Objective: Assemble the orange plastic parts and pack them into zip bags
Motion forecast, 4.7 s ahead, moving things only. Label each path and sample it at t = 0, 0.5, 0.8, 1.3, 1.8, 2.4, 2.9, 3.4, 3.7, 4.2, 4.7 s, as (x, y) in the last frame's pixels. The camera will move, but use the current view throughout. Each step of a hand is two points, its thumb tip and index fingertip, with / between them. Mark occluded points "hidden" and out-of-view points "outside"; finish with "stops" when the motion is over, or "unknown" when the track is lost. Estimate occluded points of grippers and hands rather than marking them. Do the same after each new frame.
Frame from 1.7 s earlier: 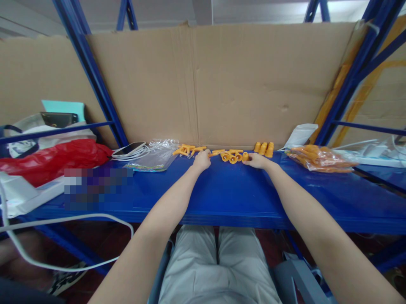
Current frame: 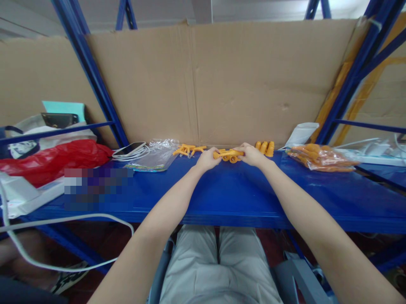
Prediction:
right hand: (238, 155)/(230, 149) (235, 156)/(231, 145) (234, 148)/(233, 146) (232, 149)/(232, 146) (233, 145)/(235, 152) (232, 151)/(235, 151) (234, 156)/(236, 154) (235, 156)/(237, 158) (234, 153)/(238, 158) (233, 151)/(240, 159) (232, 153)/(236, 155)

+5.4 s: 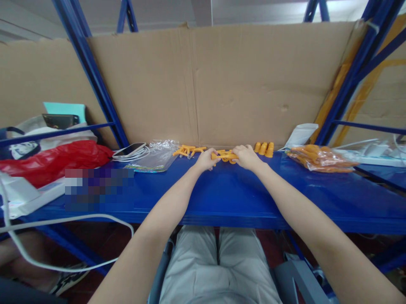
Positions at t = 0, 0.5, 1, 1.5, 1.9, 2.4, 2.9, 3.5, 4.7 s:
left hand: (220, 159)/(217, 155) (221, 159)/(218, 154) (218, 161)/(218, 156) (219, 162)/(220, 157) (222, 162)/(222, 156) (224, 162)/(224, 157) (225, 163)/(224, 157) (226, 160)/(228, 155) (226, 159)/(222, 156)
right hand: (232, 159)/(230, 155) (231, 158)/(230, 155) (230, 160)/(229, 156) (231, 163)/(230, 157) (236, 157)/(236, 157) stops

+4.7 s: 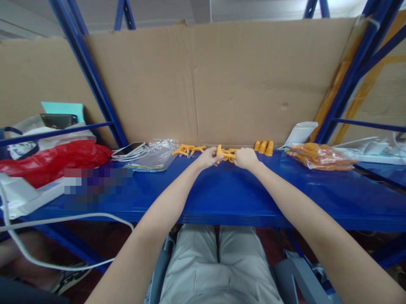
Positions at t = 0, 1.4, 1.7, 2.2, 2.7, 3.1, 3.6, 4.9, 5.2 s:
left hand: (225, 158)/(222, 155) (223, 147)/(221, 159) (222, 153)/(221, 158) (226, 161)/(223, 158) (225, 162)/(222, 157) (225, 161)/(220, 159) (224, 159)/(222, 158) (224, 155)/(221, 156) (223, 153)/(220, 155)
right hand: (233, 158)/(236, 156) (237, 153)/(238, 154) (234, 156)/(236, 156) (233, 159)/(235, 159) (234, 160)/(236, 160) (233, 160)/(235, 159) (232, 159)/(234, 157) (228, 161)/(229, 159) (227, 167)/(229, 171)

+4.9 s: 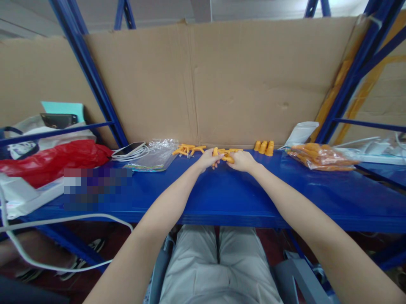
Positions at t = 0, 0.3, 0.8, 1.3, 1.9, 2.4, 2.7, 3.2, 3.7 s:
orange plastic T-handle: (218, 155) (220, 154) (216, 152) (214, 152) (216, 152) (228, 142) (237, 150) stops
orange plastic socket: (230, 160) (230, 161) (227, 157) (226, 160) (227, 158) (241, 147) (247, 153) (243, 155) (242, 157)
left hand: (224, 155)/(221, 156) (223, 153)/(220, 155) (220, 150)/(217, 151) (218, 150)/(214, 152) (221, 149)/(216, 151) (211, 149)/(208, 151) (204, 158)/(206, 154) (208, 159)/(210, 156) (208, 162)/(211, 163)
right hand: (229, 162)/(229, 159) (227, 167)/(229, 171) (226, 158)/(229, 158) (224, 163)/(225, 162) (227, 163)/(226, 162) (236, 150)/(236, 149) (239, 152)/(239, 154) (242, 157)/(241, 155) (245, 153)/(246, 149)

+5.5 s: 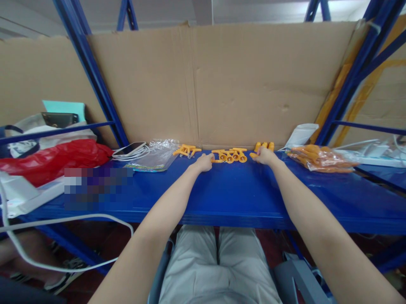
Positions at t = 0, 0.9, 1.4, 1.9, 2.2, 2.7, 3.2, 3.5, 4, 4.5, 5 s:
orange plastic socket: (254, 156) (240, 154) (238, 154) (236, 155) (234, 155) stops
right hand: (253, 156)/(253, 152) (242, 158)/(234, 152) (240, 157)/(233, 151) (235, 157)/(227, 153) (234, 157)/(226, 152) (233, 158)/(232, 152) (233, 146)/(237, 160) (232, 150)/(235, 160) (234, 149)/(234, 159) (231, 151)/(234, 160) (229, 154)/(233, 160)

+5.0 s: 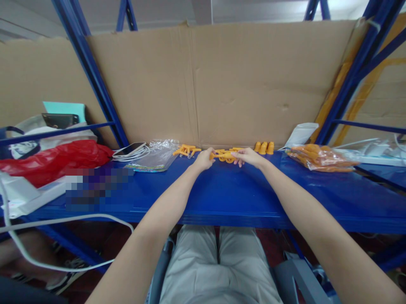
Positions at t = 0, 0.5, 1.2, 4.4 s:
orange plastic T-handle: (215, 155) (216, 155) (217, 155) (241, 150)
orange plastic socket: (231, 155) (232, 155) (233, 155) (247, 155)
clear zip bag: (154, 156) (154, 156) (154, 156) (181, 160)
left hand: (213, 161)/(215, 154) (214, 160)/(216, 154) (215, 161)/(217, 154) (188, 168)/(199, 167)
right hand: (228, 154)/(233, 159) (230, 149)/(234, 160) (232, 148)/(235, 160) (244, 158)/(239, 155)

